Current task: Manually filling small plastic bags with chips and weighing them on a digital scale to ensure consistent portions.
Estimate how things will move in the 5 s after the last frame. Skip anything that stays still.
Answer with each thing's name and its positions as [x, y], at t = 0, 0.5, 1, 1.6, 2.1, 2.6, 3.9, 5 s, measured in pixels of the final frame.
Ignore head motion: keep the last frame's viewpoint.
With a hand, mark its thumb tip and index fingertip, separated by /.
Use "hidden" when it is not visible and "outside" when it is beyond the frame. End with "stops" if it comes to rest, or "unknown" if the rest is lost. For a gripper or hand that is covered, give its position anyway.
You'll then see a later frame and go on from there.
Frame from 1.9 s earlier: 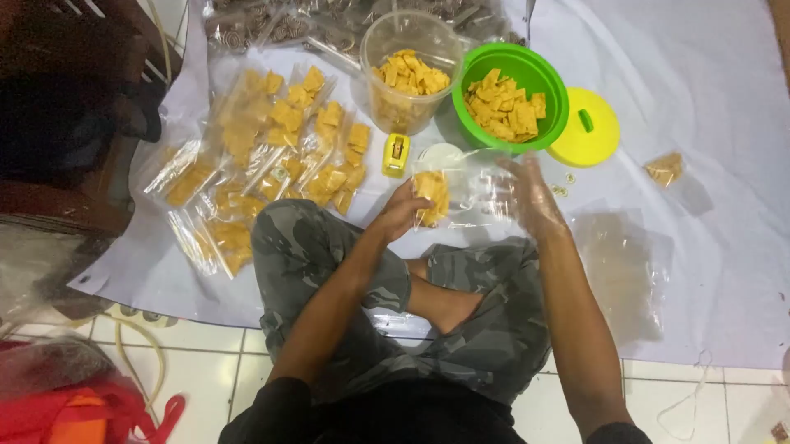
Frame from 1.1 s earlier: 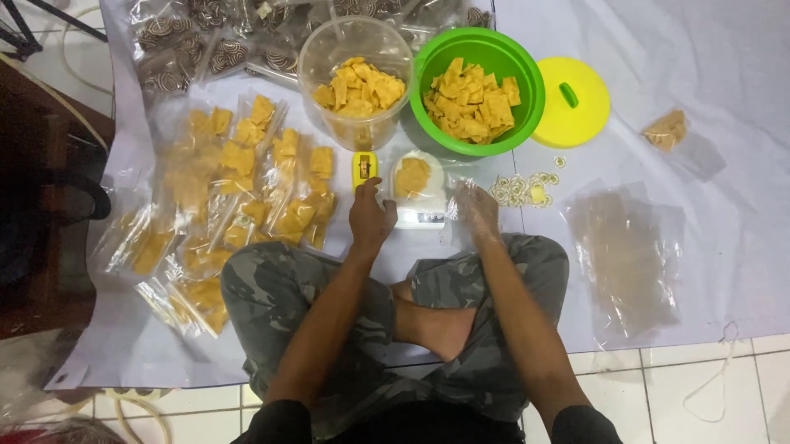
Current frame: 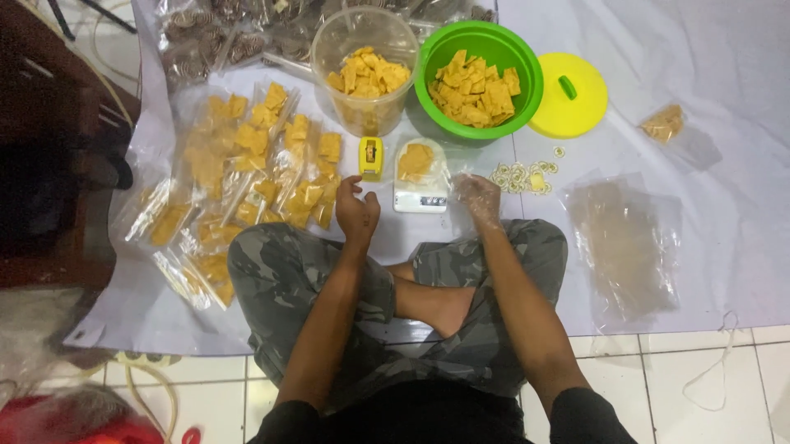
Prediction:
clear plastic bag of chips: [421, 164] [389, 229] [387, 189] [401, 189] [402, 187] [401, 186] [402, 179] [398, 166]
left hand: [365, 198]/[360, 181] [386, 187]/[417, 216] [373, 174]/[388, 177] [378, 168]/[387, 170] [380, 168]/[386, 171] [381, 169]/[389, 171] [387, 180]/[387, 164] [388, 179]/[393, 160]
right hand: [457, 177]/[459, 174] [389, 211]/[400, 206] [425, 138]/[429, 164] [433, 104]/[433, 92] [479, 81]/[489, 83] [469, 86]/[472, 78] [466, 83]/[470, 81] [467, 115]/[469, 113]

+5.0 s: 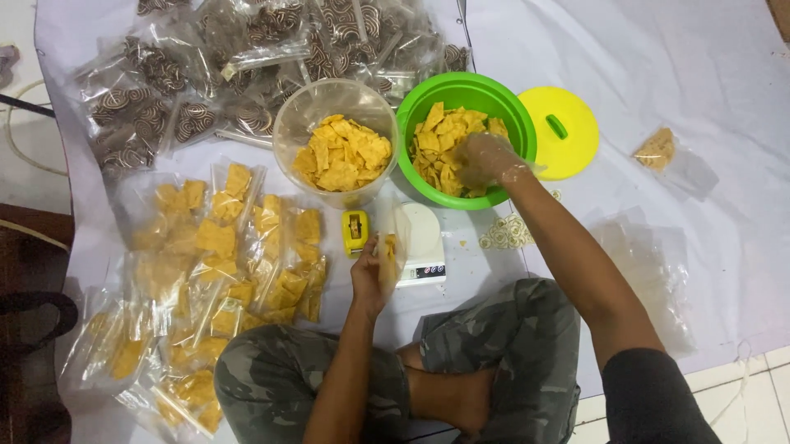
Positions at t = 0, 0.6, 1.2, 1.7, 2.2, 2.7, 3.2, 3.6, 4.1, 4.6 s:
clear plastic bag of chips: [391, 247] [404, 253] [403, 292] [410, 288] [408, 249] [414, 244] [414, 244] [414, 244] [414, 244] [474, 357]
yellow chip: hidden [474, 187] [418, 275] hidden hidden hidden hidden hidden hidden hidden
left hand: [381, 261]/[383, 232] [391, 254]/[381, 231] [400, 283]/[385, 249] [396, 286]/[394, 264] [398, 275]/[384, 247] [387, 277]/[379, 254] [384, 282]/[370, 254] [381, 285]/[365, 256] [376, 288]/[361, 261] [434, 350]/[422, 286]
right hand: [459, 174]/[460, 169] [499, 179]/[496, 175] [431, 255]/[422, 240] [457, 285]/[436, 271] [468, 240]/[445, 249] [451, 251]/[452, 242] [451, 244]/[454, 235] [464, 241]/[466, 238] [455, 258]/[457, 250] [490, 342]/[471, 338]

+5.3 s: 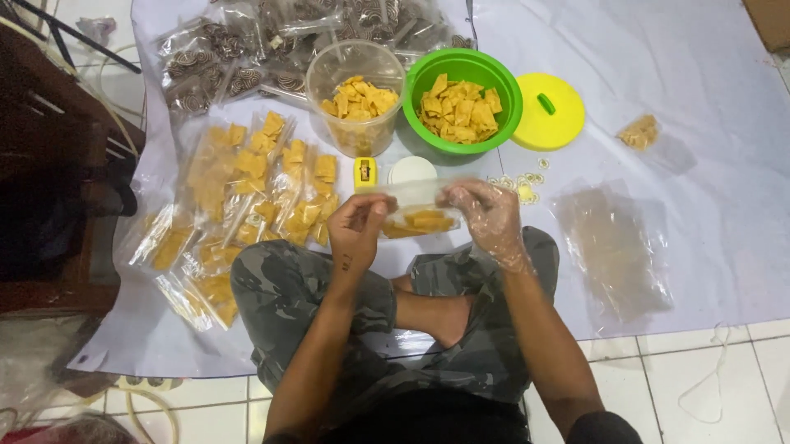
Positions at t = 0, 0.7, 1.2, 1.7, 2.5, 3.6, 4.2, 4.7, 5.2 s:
clear plastic bag of chips: [421, 213] [424, 226] [406, 236] [405, 244] [428, 220] stops
left hand: [384, 201]/[388, 196] [388, 202]/[394, 196] [400, 208]/[403, 208] [400, 219]/[354, 207] [410, 226]/[409, 197] [416, 222]/[414, 194] stops
right hand: [446, 189]/[442, 192] [464, 196]/[460, 196] [428, 233]/[421, 230] [396, 239]/[398, 236] [503, 191]/[498, 188] [530, 188]/[528, 180] [506, 190]/[503, 185] [507, 187]/[506, 184] [467, 199]/[465, 189]

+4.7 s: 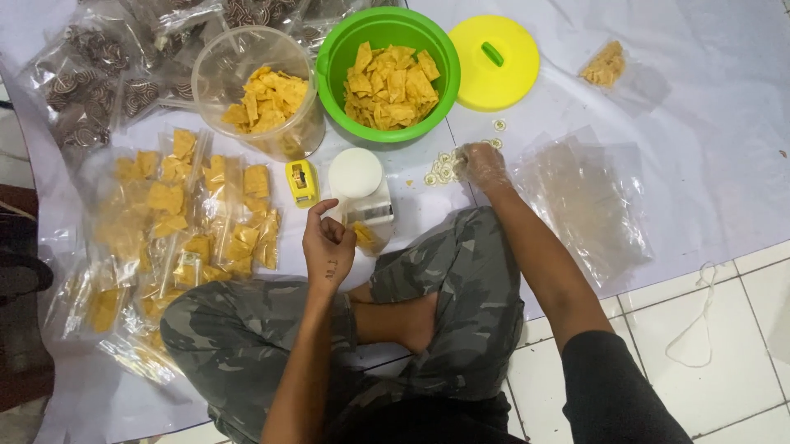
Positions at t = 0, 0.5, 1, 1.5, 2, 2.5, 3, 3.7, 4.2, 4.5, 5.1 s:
clear plastic bag of chips: [367, 229] [370, 230] [336, 247] [327, 255] [309, 295] [308, 320] [307, 319] [304, 319] [305, 324] [304, 322] [310, 319]
small round label: hidden [419, 188] [386, 222] [347, 261] [301, 309] [302, 331] [299, 330] [301, 327] [302, 333] [299, 329] [304, 323]
left hand: [345, 236]/[336, 204] [349, 232]/[341, 204] [324, 249]/[308, 217] [302, 253]/[271, 224] [262, 270]/[277, 264] [250, 312]/[267, 307] [272, 315]/[274, 304] [242, 322]/[265, 311] [248, 310]/[260, 301] [240, 318]/[257, 310] [245, 317]/[259, 308]
right hand: [460, 162]/[459, 157] [398, 206]/[392, 197] [341, 222]/[329, 211] [324, 247]/[326, 236] [331, 265]/[327, 252] [356, 266]/[355, 257] [341, 286]/[342, 276] [350, 293]/[340, 279] [350, 274]/[347, 266] [358, 284]/[347, 275] [354, 275]/[348, 266]

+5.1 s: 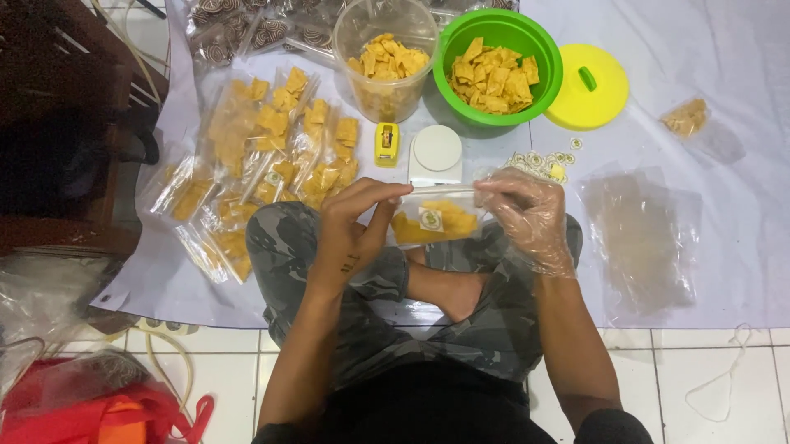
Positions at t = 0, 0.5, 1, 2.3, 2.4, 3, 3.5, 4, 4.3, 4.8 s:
clear plastic bag of chips: [437, 216] [436, 211] [436, 211] [489, 181] [486, 181] [479, 182] stops
small round label: [431, 218] [430, 214] [430, 210] [495, 205] [492, 203] [484, 203] stops
left hand: [393, 193]/[412, 186] [394, 189]/[407, 181] [399, 200]/[412, 187] [371, 257]/[365, 237] [372, 268]/[368, 262] [383, 142]/[380, 151] [384, 150]/[385, 156] [393, 156]/[387, 166] [392, 159]/[386, 169] [386, 171]/[389, 178]
right hand: [477, 194]/[476, 185] [477, 191]/[475, 182] [475, 207]/[474, 193] [508, 171]/[507, 168] [507, 168]/[504, 165] [496, 175]/[495, 173] [490, 174]/[489, 173] stops

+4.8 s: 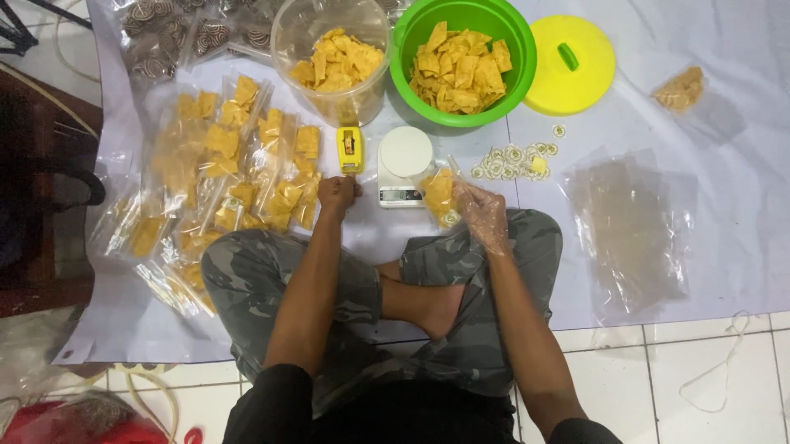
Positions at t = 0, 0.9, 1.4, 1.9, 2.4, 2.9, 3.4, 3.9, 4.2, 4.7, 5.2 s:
clear plastic bag of chips: [441, 195] [415, 237] [399, 239] [400, 250] [402, 251] [402, 265] [385, 243] [232, 130] [241, 140] [269, 142] [269, 142]
small round label: [451, 217] [436, 256] hidden hidden hidden hidden hidden hidden hidden [273, 125] [273, 125]
empty clear plastic bag: [627, 229] [627, 229] [627, 229] [627, 229] [627, 229] [627, 229] [627, 229] [627, 229] [627, 229] [627, 227] [559, 223]
left hand: [353, 181]/[357, 187] [405, 225]/[405, 229] [373, 228]/[372, 230] [390, 251]/[396, 238] [389, 242]/[391, 221] [390, 259]/[394, 242] [354, 242]/[355, 242] [216, 140]/[214, 148] [233, 148]/[226, 157] [254, 150]/[235, 123] [432, 238]/[412, 178]
right hand: [454, 186]/[453, 181] [415, 231]/[403, 222] [413, 234]/[407, 225] [404, 244]/[392, 235] [397, 254]/[386, 245] [403, 266]/[395, 261] [414, 260]/[416, 227] [604, 206]/[604, 198] [577, 230]/[604, 221] [633, 222]/[630, 220] [658, 198]/[660, 192]

